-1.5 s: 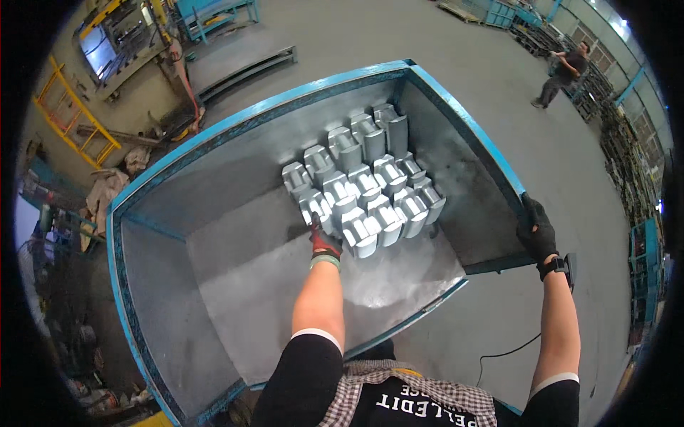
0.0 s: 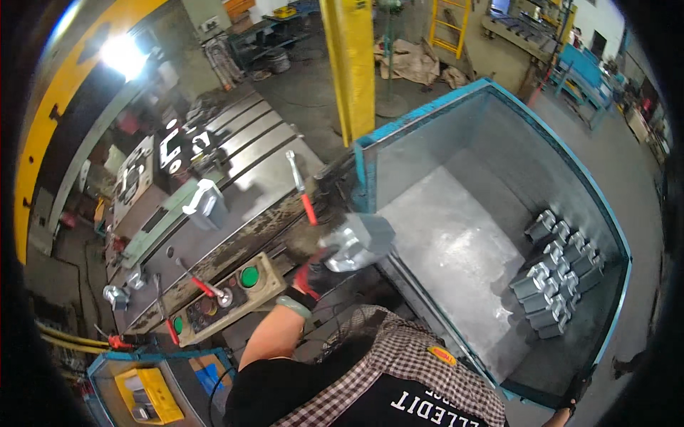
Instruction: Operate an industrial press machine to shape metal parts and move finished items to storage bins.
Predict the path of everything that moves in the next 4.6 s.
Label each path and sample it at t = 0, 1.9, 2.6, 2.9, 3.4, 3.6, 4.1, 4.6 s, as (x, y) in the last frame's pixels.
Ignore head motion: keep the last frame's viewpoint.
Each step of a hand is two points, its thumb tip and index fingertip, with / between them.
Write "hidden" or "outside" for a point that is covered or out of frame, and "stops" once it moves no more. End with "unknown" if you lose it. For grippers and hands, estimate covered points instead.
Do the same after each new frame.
stack of stamped metal parts: (358, 242) (260, 167) stops
red-handled metal tongs: (166, 312) (166, 312) (166, 312) (166, 312) (172, 321) (170, 314) (176, 298) (141, 297)
left hand: (337, 251)/(351, 236) (331, 316)/(337, 301) (255, 357)/(256, 351) (180, 343)/(191, 336) (172, 304)/(181, 295) (172, 305)/(181, 300) (197, 307)/(188, 294) (154, 302)/(156, 303)
right hand: (585, 368)/(596, 359) (565, 389)/(573, 388) (479, 324)/(476, 322) (279, 281)/(279, 282) (225, 263)/(229, 268) (216, 258)/(219, 267) (218, 262)/(222, 272) (230, 279)/(224, 272)

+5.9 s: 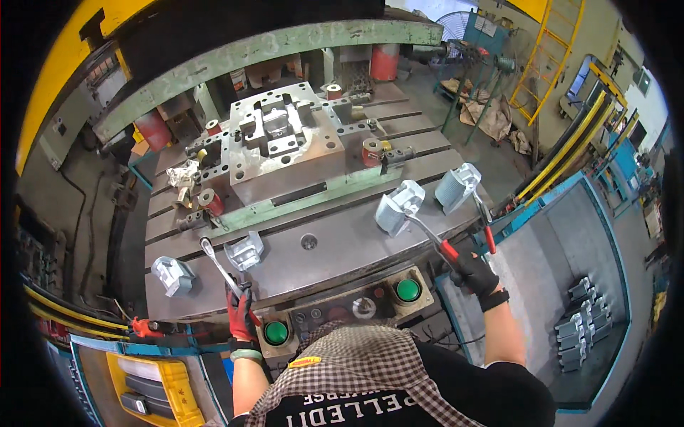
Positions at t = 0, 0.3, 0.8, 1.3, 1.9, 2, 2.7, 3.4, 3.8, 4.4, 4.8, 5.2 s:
red-handled metal tongs: (230, 282) (231, 280) (231, 281) (232, 283) (234, 282) (232, 282) (278, 325) (300, 337) (300, 336) (290, 329) (268, 165) (270, 148)
red-handled metal tongs: (438, 241) (420, 250) (419, 236) (414, 215) (279, 133) (275, 132) (343, 263) (379, 312) (381, 311) (390, 318) (383, 315) (392, 294)
stamped metal bracket: (404, 200) (397, 204) (396, 203) (400, 184) (278, 123) (274, 123) (279, 125) stops
left hand: (242, 294)/(236, 282) (245, 294)/(239, 282) (248, 300)/(240, 282) (249, 302)/(240, 284) (252, 301)/(240, 283) (251, 301)/(239, 282) (281, 350)/(272, 334) (293, 354)/(283, 340) (295, 353)/(284, 339) (288, 348)/(279, 331) (268, 167)/(284, 168) (269, 129)/(279, 143)
right hand: (457, 254)/(449, 265) (435, 265)/(422, 261) (433, 254)/(422, 244) (436, 233)/(418, 227) (280, 138)/(280, 149) (278, 132)/(276, 145) (373, 283)/(366, 276) (401, 309)/(404, 302) (402, 310)/(402, 299) (406, 324)/(405, 316) (412, 326)/(404, 318) (410, 317)/(401, 297)

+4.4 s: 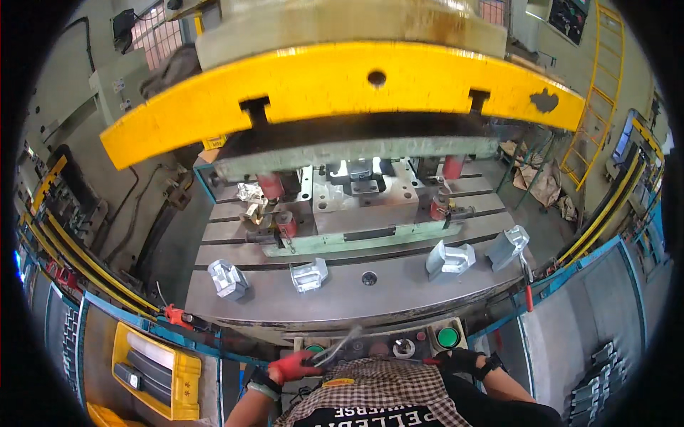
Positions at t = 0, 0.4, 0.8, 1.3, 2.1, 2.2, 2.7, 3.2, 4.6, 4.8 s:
red-handled metal tongs: (330, 353) (354, 202) (354, 187) (343, 244) (301, 305) (300, 305) (299, 320) (327, 355) hidden (336, 347)
red-handled metal tongs: (425, 361) (420, 358) (436, 337) (474, 287) (466, 245) (448, 231) (376, 178) (385, 269) (427, 359) (428, 355)
stamped metal bracket: (359, 168) (359, 168) (361, 166) (360, 200) (309, 270) stops
stamped metal bracket: (453, 257) (453, 257) (453, 257) (453, 257) (441, 217) (419, 203) (362, 163) (357, 169) stops
left hand: (323, 370)/(316, 354) (352, 203)/(365, 207) (356, 169)/(362, 184) (332, 253)/(348, 253) (301, 313)/(311, 312) (301, 314)/(310, 313) (298, 336)/(306, 333) (324, 370)/(316, 358) unknown
right hand: (438, 369)/(438, 362) (444, 372)/(437, 364) (448, 359)/(442, 341) (477, 313)/(477, 297) (476, 269)/(470, 254) (459, 250)/(450, 238) (369, 178)/(368, 187) (407, 296)/(402, 283) (436, 360)/(438, 357) (437, 368)/(433, 365)

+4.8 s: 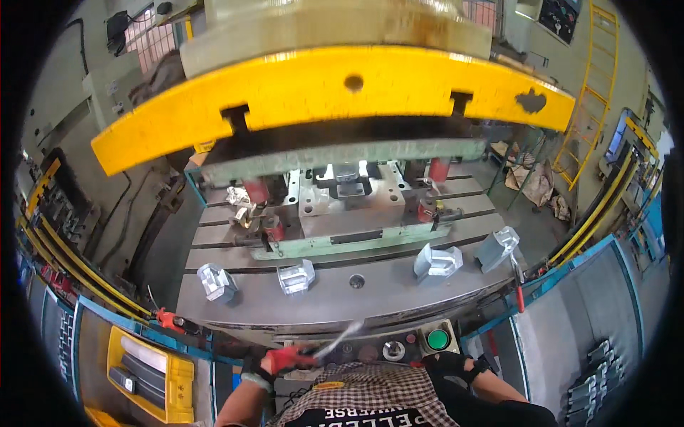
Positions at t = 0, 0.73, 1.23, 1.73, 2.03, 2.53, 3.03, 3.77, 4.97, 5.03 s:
red-handled metal tongs: (326, 349) (345, 191) (319, 247) (290, 304) (292, 309) (293, 324) (332, 361) (332, 366) (340, 191) (341, 192)
red-handled metal tongs: (419, 357) (426, 338) (460, 288) (446, 250) (391, 202) (366, 176) (406, 337) hidden hidden hidden
stamped metal bracket: (345, 172) (353, 169) (332, 203) (297, 272) stops
stamped metal bracket: (440, 259) (440, 259) (440, 259) (420, 218) (359, 176) (347, 170) stops
left hand: (316, 359)/(314, 349) (345, 175)/(348, 188) (314, 257)/(327, 255) (294, 319)/(300, 311) (296, 319)/(301, 317) (294, 341)/(301, 334) (325, 379)/(317, 358) (328, 378)/(321, 365) (339, 191)/(347, 197) (344, 178)/(354, 187)
right hand: (428, 369)/(424, 367) (439, 360)/(431, 346) (463, 308)/(462, 298) (456, 270)/(450, 259) (399, 215)/(391, 211) (363, 178)/(364, 189) (433, 341)/(429, 333) (438, 357)/(440, 353) (438, 373)/(433, 369) (440, 375)/(435, 369)

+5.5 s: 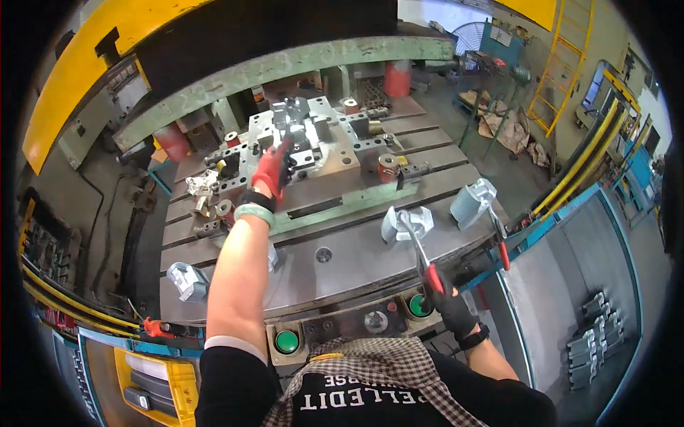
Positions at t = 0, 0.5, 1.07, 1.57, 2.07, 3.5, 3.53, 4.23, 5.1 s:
red-handled metal tongs: (285, 153) (257, 267) (260, 297) (268, 307) (308, 345) (314, 346) (315, 346) (279, 168) (256, 282)
red-handled metal tongs: (425, 263) (441, 247) (339, 175) (312, 145) (370, 300) (393, 326) (394, 326) hidden (435, 253)
stamped metal bracket: (290, 115) (270, 217) (260, 260) stops
stamped metal bracket: (408, 221) (414, 213) (300, 149) (294, 137) (296, 138) hidden hidden (293, 140) (269, 227)
left hand: (284, 138)/(290, 147) (261, 290)/(269, 281) (261, 308)/(269, 300) (277, 326)/(281, 317) (302, 363)/(296, 342) (306, 362)/(300, 346) (306, 362)/(301, 347) (282, 158)/(294, 159) (257, 303)/(271, 293)
right hand: (432, 292)/(431, 272) (445, 274)/(443, 257) (351, 195)/(346, 183) (312, 151)/(315, 155) (400, 303)/(396, 297) (412, 329)/(419, 317) (412, 330)/(419, 318) (411, 344)/(403, 335) (430, 290)/(428, 278)

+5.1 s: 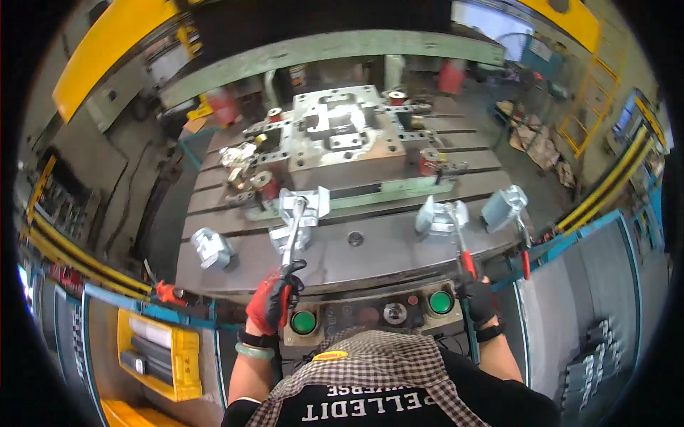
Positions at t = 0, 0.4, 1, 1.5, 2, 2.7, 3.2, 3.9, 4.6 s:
red-handled metal tongs: (287, 254) (283, 274) (292, 291) (324, 328) (333, 328) (333, 330) (328, 255) (327, 134) (286, 265)
red-handled metal tongs: (464, 250) (436, 200) (357, 134) (394, 275) (420, 322) (420, 323) (420, 314) (419, 300) (468, 243)
stamped metal bracket: (305, 204) (291, 234) (293, 236) (293, 236) (293, 236) (293, 236) (293, 236) (293, 236) hidden
stamped metal bracket: (445, 215) (404, 160) (340, 121) (337, 123) (337, 123) (337, 123) (337, 123) (337, 99) (294, 225)
left hand: (286, 275)/(300, 267) (284, 286)/(294, 280) (298, 318)/(299, 302) (318, 343)/(311, 325) (322, 344)/(316, 327) (320, 344)/(318, 331) (313, 268)/(322, 273) (326, 131)/(330, 131) (294, 292)/(298, 278)
right hand: (454, 286)/(454, 273) (442, 227)/(438, 209) (352, 137)/(354, 146) (417, 286)/(414, 279) (433, 326)/(437, 318) (432, 323)/(440, 315) (428, 330)/(431, 328) (436, 324)/(438, 321) (466, 270)/(465, 261)

